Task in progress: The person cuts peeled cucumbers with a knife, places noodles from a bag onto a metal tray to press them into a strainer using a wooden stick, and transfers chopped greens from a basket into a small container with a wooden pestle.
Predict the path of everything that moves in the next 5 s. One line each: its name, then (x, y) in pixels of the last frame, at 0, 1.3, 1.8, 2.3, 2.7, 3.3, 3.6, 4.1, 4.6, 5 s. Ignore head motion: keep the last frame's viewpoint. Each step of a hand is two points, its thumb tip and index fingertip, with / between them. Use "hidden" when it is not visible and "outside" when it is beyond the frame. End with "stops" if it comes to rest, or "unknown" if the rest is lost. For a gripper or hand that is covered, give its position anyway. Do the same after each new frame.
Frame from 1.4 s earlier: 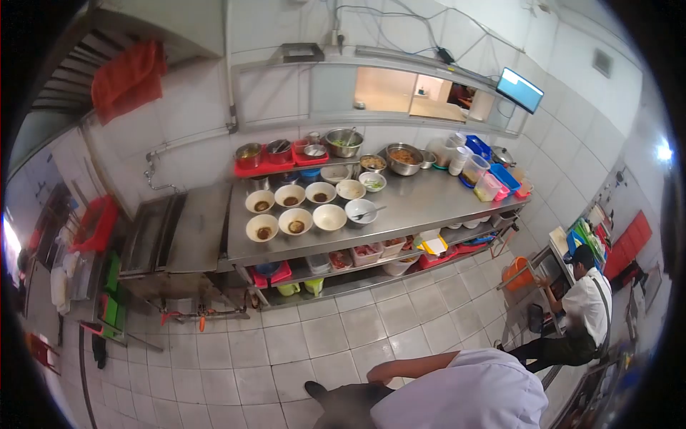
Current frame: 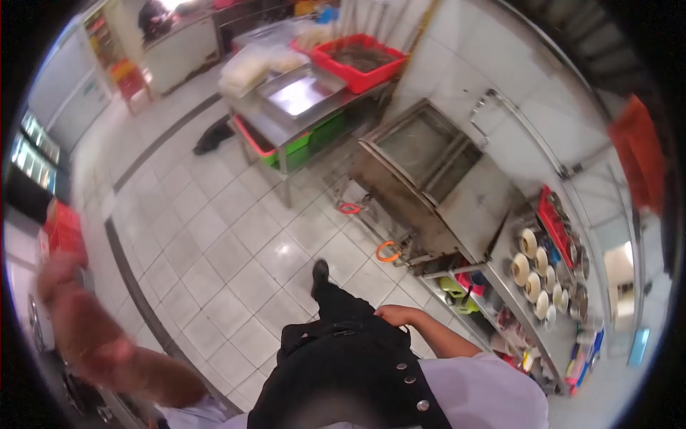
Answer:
clear plastic bag of noodles: hidden (309, 22) (308, 24) (300, 14) (308, 44) (301, 79) (300, 89) (294, 74) (305, 28) (334, 39)
portion of yellow noodles: hidden hidden hidden hidden (298, 55) (303, 85) (306, 95) (324, 65) (311, 99) (305, 102)
left hand: (119, 333)/(85, 288) outside (276, 36)/(278, 36) (291, 28)/(302, 31) (290, 53)/(300, 60) (297, 81)/(302, 88) (297, 84)/(303, 96) (288, 68)/(296, 72) (291, 27)/(297, 26) (326, 40)/(325, 37)
right hand: (377, 328)/(374, 327) (309, 46)/(309, 47) (318, 30)/(318, 29) (319, 14)/(322, 15) (333, 27)/(348, 26) (317, 89)/(316, 85) (306, 102)/(311, 93) (320, 64)/(331, 67) (308, 98)/(314, 102) (304, 104)/(314, 103)

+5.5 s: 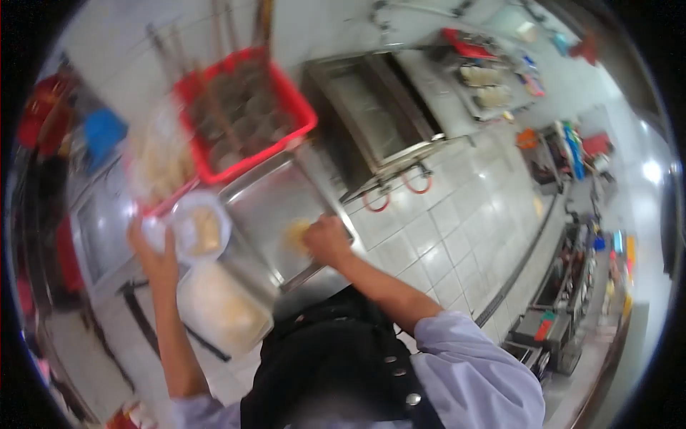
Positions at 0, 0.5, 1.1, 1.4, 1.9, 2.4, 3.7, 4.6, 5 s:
portion of yellow noodles: (299, 235) (284, 237) (274, 245) (286, 243) (278, 235) (272, 244) (278, 222) (298, 218) (292, 226)
left hand: (165, 227)/(142, 213) (151, 312)/(134, 298) unknown
right hand: (311, 243)/(308, 241) (316, 239)/(313, 237) (277, 236)/(275, 232) (298, 241)/(295, 231) (310, 244)/(303, 242) (295, 246)/(287, 239) (377, 198)/(375, 196) (348, 210)/(340, 209) (307, 219)/(296, 218)

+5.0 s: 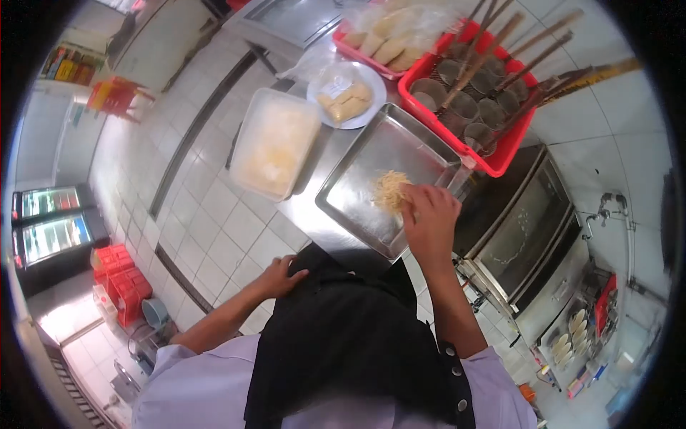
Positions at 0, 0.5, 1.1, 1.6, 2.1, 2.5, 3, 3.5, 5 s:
portion of yellow noodles: (391, 191) (386, 195) (397, 212) (398, 220) (383, 220) (382, 218) (394, 237) (378, 207) (366, 197)
mesh noodle strainer with wooden handle: (427, 94) (427, 94) (427, 94) (436, 91) (433, 80) (387, 172) (382, 188) (379, 200) (370, 194)
left hand: (309, 273)/(299, 259) (304, 278)/(292, 267) (453, 113)/(443, 75) (463, 88)/(461, 72) (444, 73)/(457, 65) (390, 180)/(402, 176) (366, 189)/(377, 187) (362, 208)/(368, 207) (252, 185)/(262, 193)
right hand: (404, 205)/(401, 193) (394, 214)/(393, 202) (376, 231)/(382, 224) (364, 233)/(370, 228) (363, 222)/(372, 218) (368, 221)/(386, 207) (390, 237)/(401, 222) (381, 218)/(395, 199) (385, 224)/(401, 226)

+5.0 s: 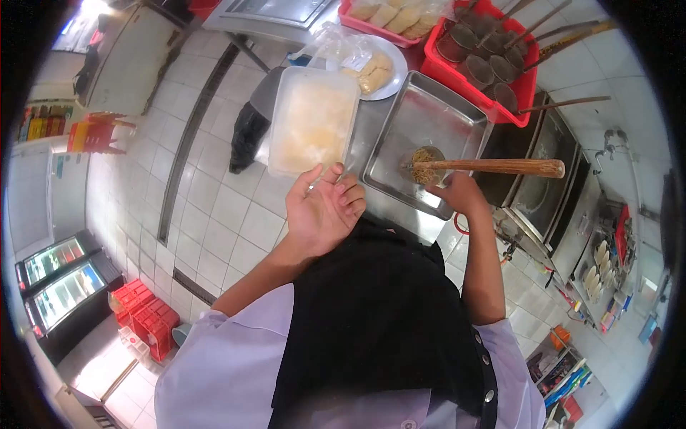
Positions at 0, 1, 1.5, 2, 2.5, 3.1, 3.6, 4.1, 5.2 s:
pink basket of chopped greens nested in a green basket: hidden (344, 201) (344, 201) (340, 193) (330, 207) (309, 227) (309, 231) (310, 235) (308, 224)
green basket of chopped greens: hidden hidden hidden hidden hidden hidden (425, 124) (419, 137) (413, 182)
left hand: (320, 165)/(337, 172) (327, 258)/(322, 259) (315, 323)/(318, 322) (330, 300)/(332, 300) (308, 300)/(310, 301) (300, 220)/(292, 211) (295, 220)/(293, 221) (294, 236)/(292, 238) (290, 231)/(295, 232)
right hand: (437, 186)/(452, 185) (430, 192)/(442, 201) (356, 232)/(355, 207) (333, 216)/(333, 199) (385, 286)/(386, 279) (418, 156)/(419, 155) (418, 113)/(408, 107) (403, 152)/(402, 157) (396, 207)/(407, 204)

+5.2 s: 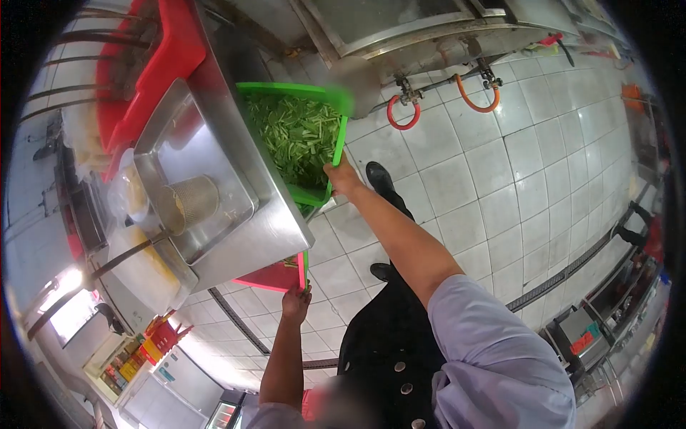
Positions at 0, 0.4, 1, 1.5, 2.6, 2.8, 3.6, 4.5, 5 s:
pink basket of chopped greens nested in a green basket: (277, 275) (276, 275) (261, 296) (263, 295) (264, 306) (268, 306) (329, 326) (500, 222) (566, 193)
green basket of chopped greens: (297, 137) (295, 138) (286, 143) hidden (215, 150) stops
left hand: (293, 284)/(300, 279) (300, 284)/(302, 277) (298, 320)/(294, 313) (310, 325)/(299, 317) (315, 325)/(312, 316) (319, 327)/(319, 318) (359, 321)/(359, 313) (495, 230)/(492, 223) (554, 219)/(552, 215)
right hand: (324, 168)/(339, 149) (322, 171)/(341, 145) (310, 188)/(308, 173) (278, 166)/(277, 159) (375, 214)/(391, 211) (429, 230)/(444, 224) (535, 255)/(531, 252) unknown

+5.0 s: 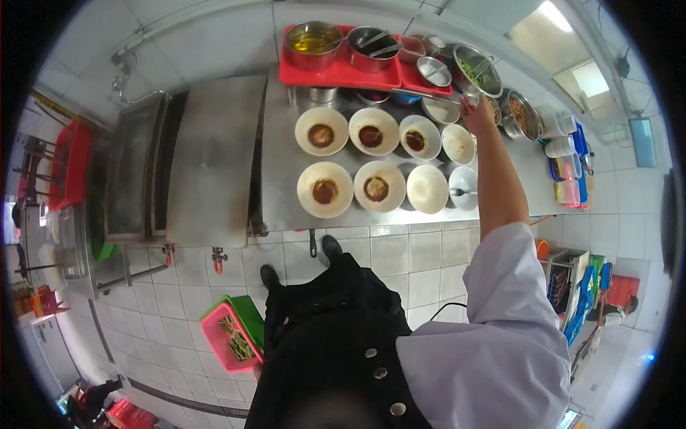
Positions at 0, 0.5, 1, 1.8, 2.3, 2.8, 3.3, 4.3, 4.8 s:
pink basket of chopped greens nested in a green basket: (233, 336) (255, 340) (252, 326) (251, 324) (225, 341) (233, 329) (221, 336) (173, 325) (159, 315)
steel bowl of green vegetables: (477, 71) (481, 75) (484, 77) (469, 73) (366, 201) hidden hidden hidden hidden
left hand: (256, 352)/(257, 349) (266, 335)/(268, 334) (270, 332)/(273, 333) (277, 338)/(279, 336) (280, 347)/(272, 343) (289, 342)/(279, 345) (270, 343)/(262, 346) (204, 341)/(201, 338) (185, 331)/(183, 330)
right hand: (481, 93)/(469, 96) (473, 97)/(473, 93) (471, 102)/(475, 97) (499, 97)/(493, 96) (243, 323)/(238, 324) (244, 334)/(235, 336) (229, 337)/(220, 337) (190, 321)/(189, 327) (177, 312)/(174, 315)

